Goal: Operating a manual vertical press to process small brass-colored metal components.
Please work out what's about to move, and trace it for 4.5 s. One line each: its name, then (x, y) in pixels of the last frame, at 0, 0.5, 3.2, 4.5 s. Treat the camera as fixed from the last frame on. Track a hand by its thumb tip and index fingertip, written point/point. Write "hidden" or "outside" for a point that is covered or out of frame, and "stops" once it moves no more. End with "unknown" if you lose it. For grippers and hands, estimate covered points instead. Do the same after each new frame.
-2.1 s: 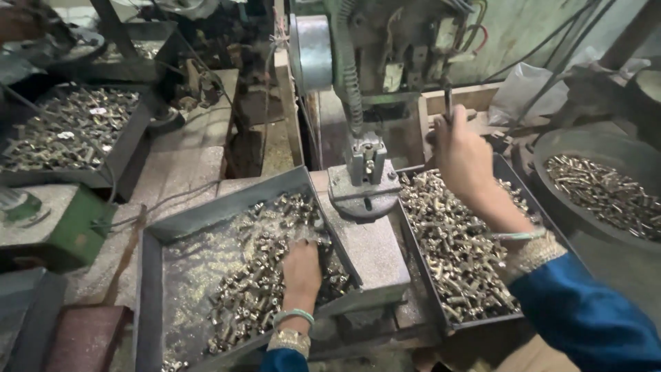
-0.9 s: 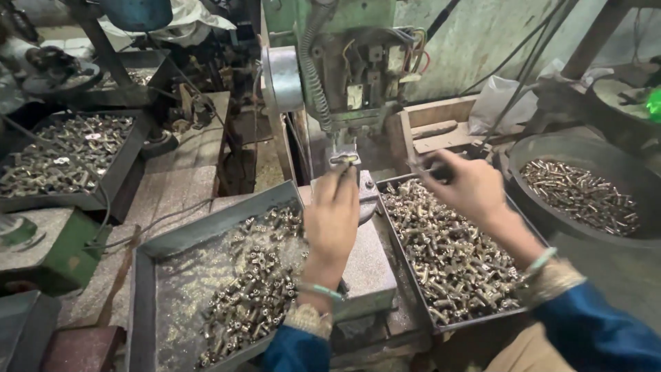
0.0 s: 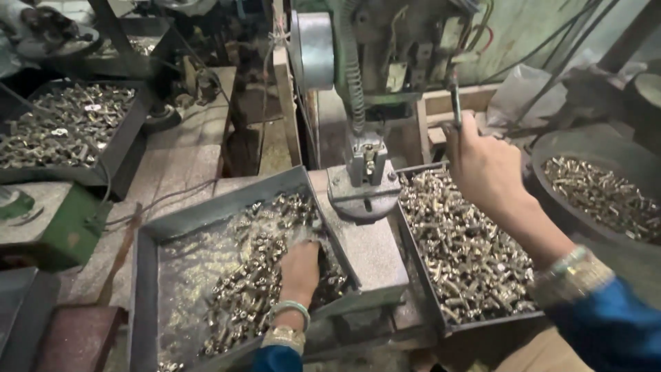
black press lever with red band: (455, 103) hidden hidden outside
small brass fitting: hidden hidden (369, 160) (427, 150)
left hand: (309, 257)/(314, 251) (311, 253)/(315, 245) (290, 257)/(287, 258) (363, 199)/(375, 179)
right hand: (449, 128)/(464, 130) (391, 178)/(398, 158) unknown

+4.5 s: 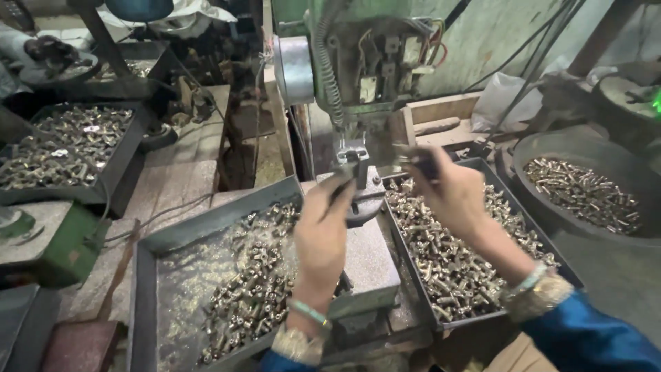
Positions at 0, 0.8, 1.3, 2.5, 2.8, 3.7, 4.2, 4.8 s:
black press lever with red band: (456, 13) (445, 111) (430, 116) (453, 33) (459, 10) (455, 9) (452, 9) (452, 15)
small brass fitting: hidden hidden hidden (360, 169) (353, 160) (355, 161) (400, 155) hidden
small brass fitting: hidden hidden hidden hidden hidden hidden (299, 251) (352, 163)
left hand: (338, 200)/(347, 180) (296, 244)/(300, 233) (296, 267)/(286, 249) (366, 180)/(359, 166) (366, 174)/(357, 164) (309, 276)/(300, 274) (304, 251)/(300, 243) (358, 192)/(350, 179)
right hand: (408, 169)/(415, 151) (466, 137)/(480, 144) (414, 137)/(416, 141) unknown

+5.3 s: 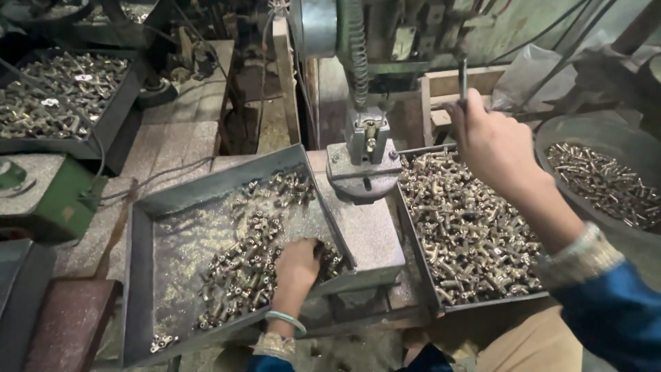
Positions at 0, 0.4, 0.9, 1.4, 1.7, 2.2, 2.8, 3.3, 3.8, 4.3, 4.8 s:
black press lever with red band: (463, 85) (483, 36) outside outside (478, 80) (492, 29) outside outside (462, 77) outside outside
small brass fitting: (371, 138) (371, 138) (449, 126) hidden hidden hidden hidden hidden hidden hidden hidden
small brass fitting: hidden hidden (314, 211) (373, 137) (369, 137) (369, 137) hidden hidden hidden hidden hidden
left hand: (319, 257)/(317, 249) (310, 239)/(308, 237) (316, 224)/(313, 211) (377, 162)/(368, 156) (307, 237)/(305, 234) (307, 257)/(315, 240) (367, 180)/(375, 155) (318, 224)/(315, 213) (314, 267)/(307, 252) (301, 255)/(300, 249) (364, 178)/(364, 166)
right hand: (452, 109)/(471, 104) (423, 137)/(428, 125) (447, 141)/(454, 120) outside (473, 114)/(495, 121) (427, 149)/(427, 141) (483, 142)/(501, 117) outside (447, 103)/(464, 98) (377, 153)/(382, 138) (518, 132)/(528, 114)

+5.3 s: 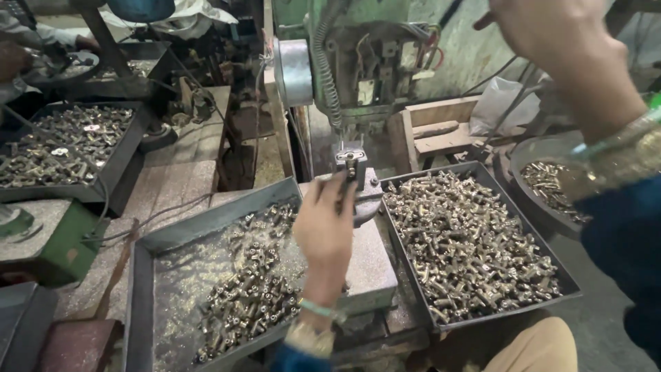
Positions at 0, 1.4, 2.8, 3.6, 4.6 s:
black press lever with red band: (450, 13) (456, 17) (414, 113) (451, 18) (449, 20)
small brass fitting: (351, 165) (417, 167) hidden hidden hidden
small brass fitting: hidden (318, 275) (351, 175) (429, 173) hidden
small brass fitting: hidden hidden hidden (295, 272) (348, 168)
left hand: (348, 189)/(338, 180) (318, 285)/(316, 272) (306, 296)/(297, 285) (299, 276)/(295, 271) (359, 184)/(351, 171)
right hand: (507, 2)/(509, 12) (423, 183)/(431, 167) (407, 133)/(421, 127) (436, 185)/(443, 171) outside/(495, 15)

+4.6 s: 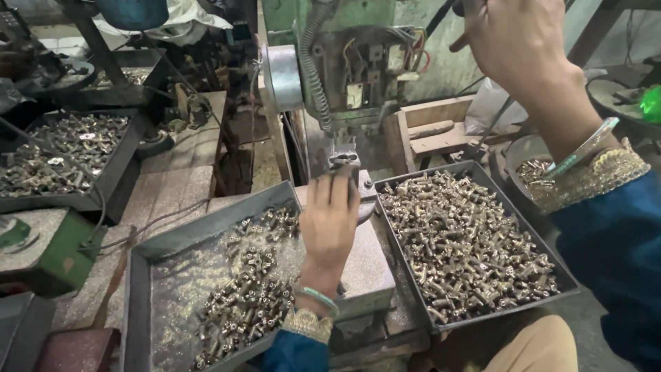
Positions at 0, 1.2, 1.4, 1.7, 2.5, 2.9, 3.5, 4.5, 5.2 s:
small brass fitting: (344, 165) (344, 160) (345, 166) (416, 164) hidden hidden hidden hidden hidden
left hand: (355, 181)/(347, 168) (292, 286)/(279, 278) (288, 290)/(284, 270) (280, 288)/(290, 274) (429, 267)/(417, 245) (493, 233)/(482, 200) (479, 179)/(485, 173) (488, 265)/(487, 252) (454, 274)/(458, 257)
right hand: outside/(484, 10) (378, 180)/(380, 168) (348, 183)/(349, 170) (419, 179)/(421, 159) (496, 264)/(521, 251) (501, 261)/(522, 249) (503, 260)/(521, 245) (502, 261)/(514, 240) (504, 260)/(519, 242)

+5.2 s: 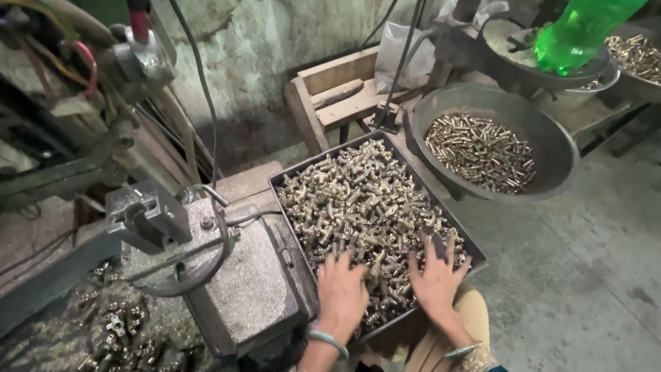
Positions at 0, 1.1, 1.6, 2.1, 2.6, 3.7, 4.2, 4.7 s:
black press lever with red band: (137, 8) hidden hidden hidden hidden hidden (238, 116) (232, 113)
left hand: (358, 283)/(362, 262) (379, 255)/(369, 235) (380, 301)/(371, 270) (359, 300)/(349, 269) unknown
right hand: (410, 254)/(423, 232) (392, 279)/(391, 261) (398, 272)/(406, 249) (399, 274)/(405, 250) (401, 271)/(419, 252) unknown

